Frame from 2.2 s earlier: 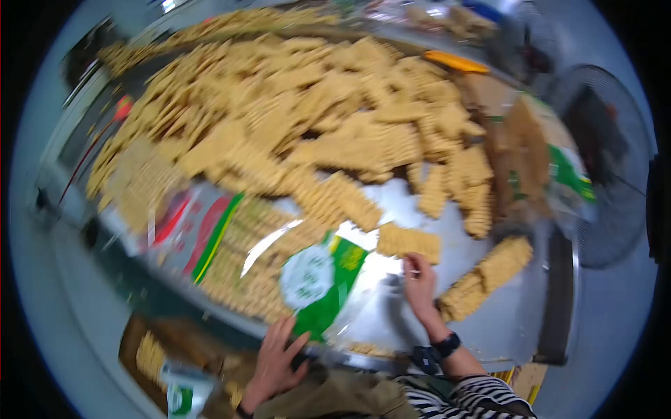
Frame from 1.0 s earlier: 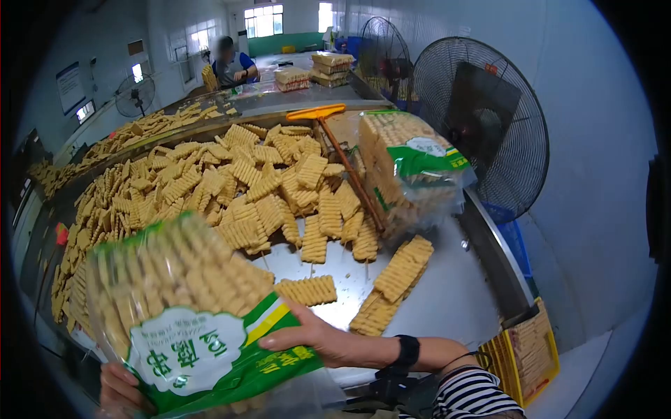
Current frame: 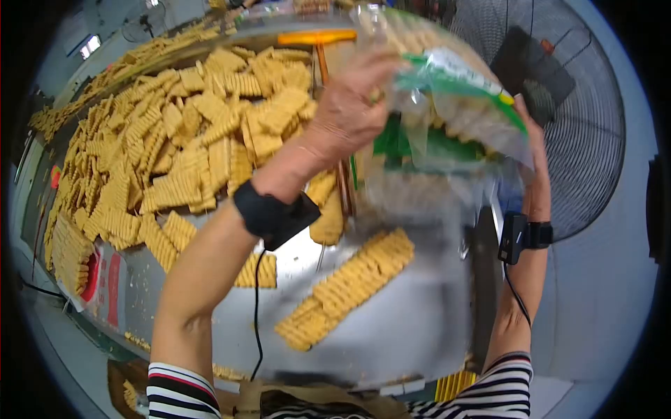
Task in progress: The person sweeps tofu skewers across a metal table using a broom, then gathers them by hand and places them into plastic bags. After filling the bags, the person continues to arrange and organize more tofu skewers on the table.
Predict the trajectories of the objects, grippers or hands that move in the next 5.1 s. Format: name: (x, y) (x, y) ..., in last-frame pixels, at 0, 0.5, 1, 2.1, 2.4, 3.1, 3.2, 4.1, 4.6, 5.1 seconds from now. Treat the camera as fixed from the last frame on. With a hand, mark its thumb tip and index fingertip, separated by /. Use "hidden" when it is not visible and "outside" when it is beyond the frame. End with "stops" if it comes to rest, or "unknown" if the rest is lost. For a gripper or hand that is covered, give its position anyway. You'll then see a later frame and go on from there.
small stack of tofu skewers: (346, 288) (348, 287) (406, 309) (456, 249) stops
clear bag packed with tofu skewers: (71, 257) (71, 257) (71, 257) (71, 257) (71, 257) (69, 257) (71, 256) (200, 365) (365, 380) (368, 323)
ridged tofu skewer: (254, 270) (254, 270) (254, 270) (238, 268) (253, 278) (183, 303) (170, 308) (178, 316) (183, 320) (183, 320)
left hand: (400, 99)/(406, 73) (340, 290)/(335, 265) (404, 308)/(396, 288) (234, 379)/(232, 368) (180, 358)/(182, 350) (90, 300)/(77, 286) (80, 291)/(73, 281) (82, 375)/(87, 369) outside (360, 407)/(355, 400)
right hand: (522, 109)/(508, 110) (364, 294)/(374, 289) (410, 300)/(419, 291) (248, 308)/(243, 268) (244, 302)/(244, 284) (173, 323)/(169, 300) (166, 322)/(164, 301) (263, 366)/(230, 345) (407, 362)/(419, 336) (413, 316)/(434, 287)

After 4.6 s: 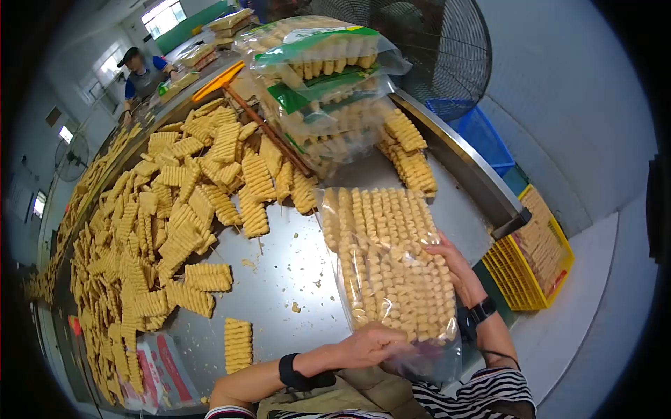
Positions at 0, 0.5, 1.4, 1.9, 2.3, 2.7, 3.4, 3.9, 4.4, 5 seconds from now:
clear bag packed with tofu skewers: (390, 267) (370, 234) (335, 243) stops
ridged tofu skewer: (238, 346) (238, 346) (238, 346) (214, 336) (200, 351) (205, 363) (202, 369) stops
ridged tofu skewer: (209, 277) (209, 277) (209, 277) (209, 277) (202, 279) (215, 312) (225, 354) stops
ridged tofu skewer: (190, 299) (190, 299) (190, 299) (190, 299) (190, 299) (190, 299) (190, 299) (199, 346) (206, 361) (202, 360)
ridged tofu skewer: hidden hidden (185, 243) (185, 243) (185, 243) (185, 243) (185, 243) (185, 243) (183, 269) (208, 345)
left hand: (403, 344)/(396, 352) (417, 311)/(411, 312) (205, 381)/(200, 378) (199, 362)/(198, 351) (196, 356)/(187, 347) (207, 358)/(206, 354) (207, 366)/(207, 367) (207, 368)/(204, 365) (210, 364)/(206, 360) (209, 362)/(206, 355)
right hand: (425, 247)/(423, 226) (405, 213)/(407, 184) (274, 345)/(244, 325) (212, 349)/(217, 343) (207, 284)/(207, 264) (229, 319)/(224, 307) (213, 324)/(197, 317) (200, 339)/(197, 331) (182, 284)/(166, 270) (235, 359)/(226, 342)

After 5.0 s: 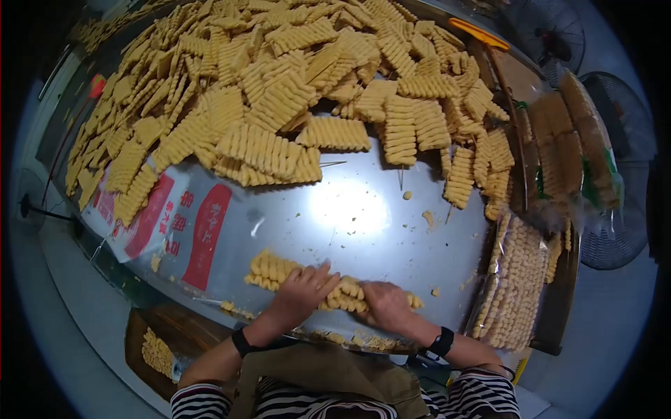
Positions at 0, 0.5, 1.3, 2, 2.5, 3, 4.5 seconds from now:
ridged tofu skewer: (285, 290) (304, 287) (312, 302) (298, 290) (299, 296) (309, 306) (298, 303)
ridged tofu skewer: (290, 274) (303, 273) (312, 291) (299, 275) (300, 282) (312, 293) (299, 289)
ridged tofu skewer: (375, 294) (406, 300) stops
ridged tofu skewer: (401, 131) (408, 123) (434, 184) (381, 281) stops
ridged tofu skewer: (459, 177) (459, 177) (472, 157) (444, 213) (454, 211) (366, 262) (307, 270)
left hand: (317, 294)/(323, 284) (335, 292)/(340, 284) (344, 305)/(346, 297) (332, 291)/(342, 283) (330, 299)/(344, 293) (344, 312)/(356, 298) (329, 297)/(340, 283)
right hand: (357, 310)/(364, 287) (395, 156)/(408, 152) (460, 177)/(470, 179) (415, 297)/(406, 285) (425, 237)/(435, 222) (389, 284)/(389, 271) (382, 252)/(394, 245)

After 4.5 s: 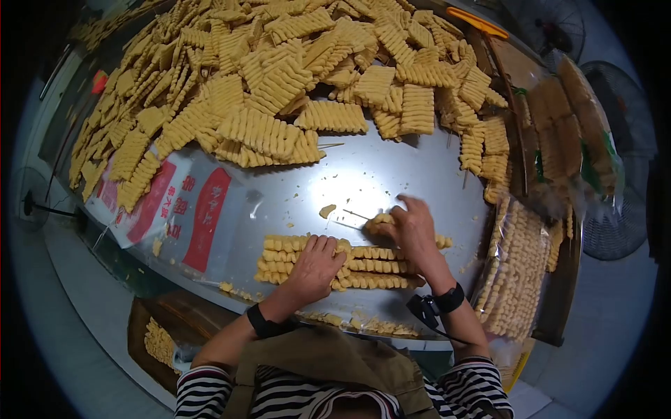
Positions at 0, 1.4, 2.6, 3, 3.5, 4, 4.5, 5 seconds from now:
ridged tofu skewer: (294, 280) (300, 272) (275, 284) (276, 290) hidden hidden hidden hidden
ridged tofu skewer: (296, 268) (304, 261) (278, 271) (279, 278) hidden hidden hidden hidden
ridged tofu skewer: (302, 244) (314, 228) (278, 248) (275, 259) hidden hidden hidden hidden
ridged tofu skewer: (417, 109) (419, 110) (294, 241) (299, 249) hidden hidden hidden hidden
long bundle of tofu skewers: hidden hidden (332, 265) (330, 279) (296, 210) (322, 167) (431, 196) (359, 201)
left hand: (325, 275)/(336, 261) (337, 269)/(349, 245) (315, 276)/(324, 256) (318, 292)/(329, 269) (279, 217)/(297, 191) (300, 183)/(319, 153) (234, 224)/(216, 200) (200, 214)/(202, 205)
right hand: (378, 230)/(390, 223) (437, 130)/(436, 137) (349, 241)/(350, 233) (342, 320)/(333, 255) (314, 232)/(297, 180) (337, 186)/(328, 131) (419, 223)/(439, 180) (360, 225)/(377, 177)

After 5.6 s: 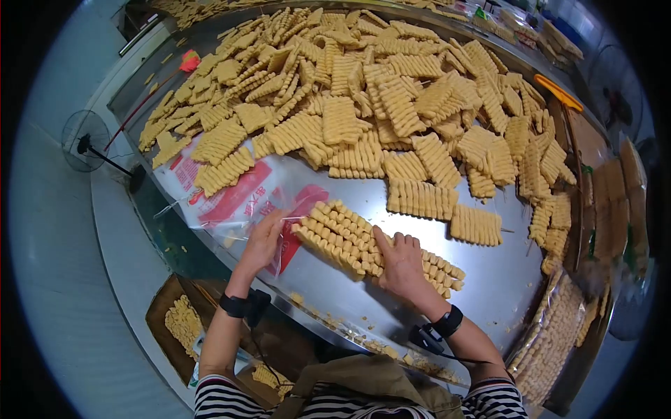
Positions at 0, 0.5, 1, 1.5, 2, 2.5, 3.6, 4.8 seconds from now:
clear plastic bag with red print: (252, 204) (255, 226) (259, 237) (296, 266) (272, 251) (294, 247) (295, 218) (301, 228)
long bundle of tofu skewers: (375, 251) (319, 234) (321, 241) (328, 249) (293, 210) (299, 205) (301, 208) (300, 212)
ridged tofu skewer: (341, 120) (341, 120) (341, 120) (341, 120) (341, 120) (341, 120) (341, 120) (346, 150)
left hand: (283, 221)/(289, 211) (277, 273)/(255, 259) (298, 297)/(301, 305) (331, 377)/(330, 377) (340, 380)/(338, 378) (254, 257)/(262, 253) (295, 193)/(292, 178) (328, 178)/(344, 154)
right hand: (380, 280)/(378, 232) (310, 249)/(312, 210) (310, 255)/(320, 212) (319, 269)/(336, 239) (276, 226)/(306, 175) (281, 219)/(295, 176) (399, 208)/(398, 209) (422, 124)/(435, 106)

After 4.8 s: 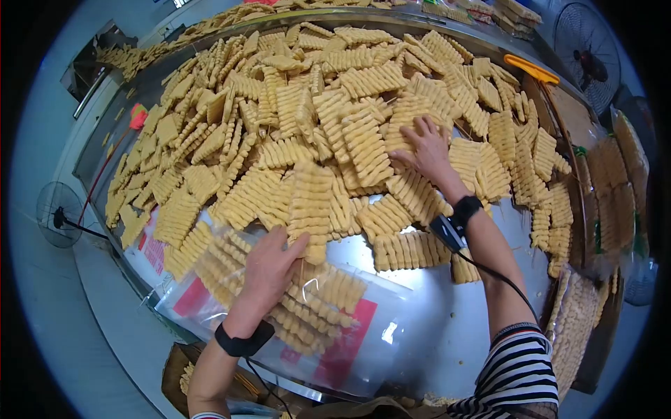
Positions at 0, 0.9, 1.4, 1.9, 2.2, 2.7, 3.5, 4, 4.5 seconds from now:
ridged tofu skewer: (310, 209) (408, 388) (403, 358) (401, 353) (399, 362) (394, 369) (392, 373) (387, 378) (390, 379)
ridged tofu skewer: hidden (487, 320) (511, 396) outside outside outside stops
ridged tofu skewer: hidden hidden (485, 307) (485, 307) (485, 307) (481, 307) (428, 386) (423, 389) (425, 392)
ridged tofu skewer: hidden (539, 402) (539, 402) (539, 402) (539, 402) (539, 402) (494, 371) (474, 394) (474, 394)
ridged tofu skewer: hidden hidden (545, 365) (545, 365) (545, 365) (545, 365) (545, 365) (536, 354) (523, 342)
left hand: (295, 265)/(306, 237) outside/(428, 415) (429, 391)/(438, 385) (437, 379)/(443, 374) (434, 385)/(439, 382) (429, 390)/(431, 387) (431, 391)/(435, 385) (427, 391)/(425, 389) (432, 388)/(432, 387)
right hand: (394, 157)/(406, 129) (464, 284)/(484, 257) (494, 362)/(493, 355) (473, 389)/(476, 380) (475, 397)/(477, 389) (457, 319)/(457, 325) (482, 381)/(495, 354) (538, 333)/(527, 338) (515, 329)/(519, 309)

